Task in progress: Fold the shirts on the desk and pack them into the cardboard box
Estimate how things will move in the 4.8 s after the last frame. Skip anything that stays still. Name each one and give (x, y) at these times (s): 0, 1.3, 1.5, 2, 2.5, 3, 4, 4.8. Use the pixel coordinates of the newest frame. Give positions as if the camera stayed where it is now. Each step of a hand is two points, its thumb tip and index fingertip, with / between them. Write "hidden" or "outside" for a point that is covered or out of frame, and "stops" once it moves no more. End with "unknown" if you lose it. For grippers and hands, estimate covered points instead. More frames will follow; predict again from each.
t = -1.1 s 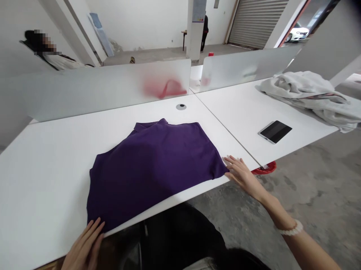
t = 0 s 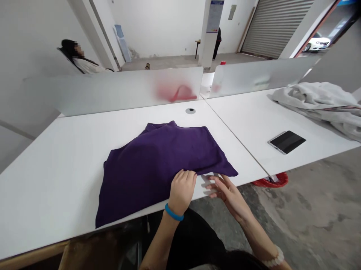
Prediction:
purple shirt: (161, 167) (134, 174) (134, 169) (137, 174) (143, 170) (143, 169) (141, 171) (137, 176)
left hand: (196, 176)/(196, 179) (81, 194)/(90, 186) (105, 196)/(95, 186) (158, 142)/(156, 131) (145, 123)/(143, 125) (136, 123)/(141, 127) (148, 122)/(146, 121) (130, 139)/(127, 140)
right hand: (215, 179)/(211, 175) (98, 228)/(95, 206) (116, 221)/(110, 199) (143, 211)/(140, 185) (146, 211)/(142, 189) (150, 210)/(144, 188) (149, 207)/(143, 188) (151, 210)/(144, 190)

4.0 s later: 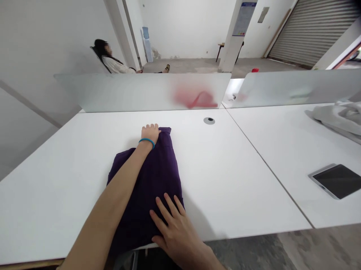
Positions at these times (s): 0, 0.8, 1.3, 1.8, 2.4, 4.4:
purple shirt: (149, 187) (145, 193) (144, 191) (145, 194) (146, 189) outside
left hand: (163, 129)/(161, 127) (142, 147)/(139, 146) (119, 151)/(117, 150) (117, 181)/(111, 169) (131, 162)/(121, 159) outside
right hand: (153, 239)/(150, 211) (155, 241)/(150, 213) (157, 243)/(152, 217) (182, 211)/(183, 194) (169, 210)/(169, 195) outside

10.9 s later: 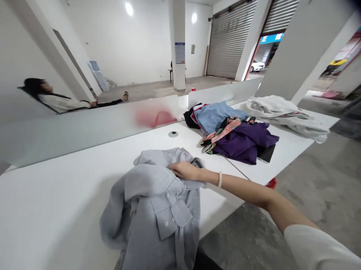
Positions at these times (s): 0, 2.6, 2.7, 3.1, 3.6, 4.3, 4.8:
light grey button-up shirt: (157, 206) (140, 228) (138, 229) (141, 226) (153, 234) (164, 234) outside
right hand: (170, 154)/(166, 155) (190, 153)/(190, 146) (188, 160)/(186, 151) (198, 170)/(194, 162) (216, 159)/(212, 150) (220, 178)/(217, 172) (251, 176)/(247, 170)

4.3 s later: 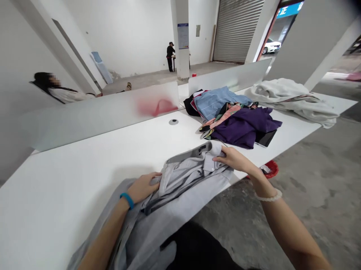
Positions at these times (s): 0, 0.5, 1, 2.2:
light grey button-up shirt: (161, 202) (193, 223) (180, 246) (137, 192)
left hand: (162, 182)/(164, 178) outside/(148, 233) (157, 216)/(165, 206) (101, 115)/(90, 100)
right hand: (213, 159)/(211, 153) (228, 147)/(228, 144) (184, 182)/(182, 175) (133, 113)/(133, 101)

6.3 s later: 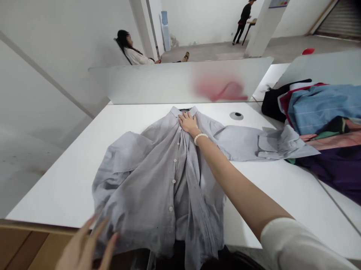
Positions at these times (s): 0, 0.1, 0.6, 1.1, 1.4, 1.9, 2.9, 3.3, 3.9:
light grey button-up shirt: (172, 180) (172, 181) (171, 183) (171, 184) (173, 181) (172, 191) (199, 198) (206, 196) (206, 196)
right hand: (179, 120)/(178, 116) (179, 120)/(178, 115) (193, 121)/(190, 117) (269, 253)/(262, 262) (226, 246)/(218, 242) outside (309, 263)/(304, 253) (352, 261)/(339, 241) (207, 221)/(202, 198)

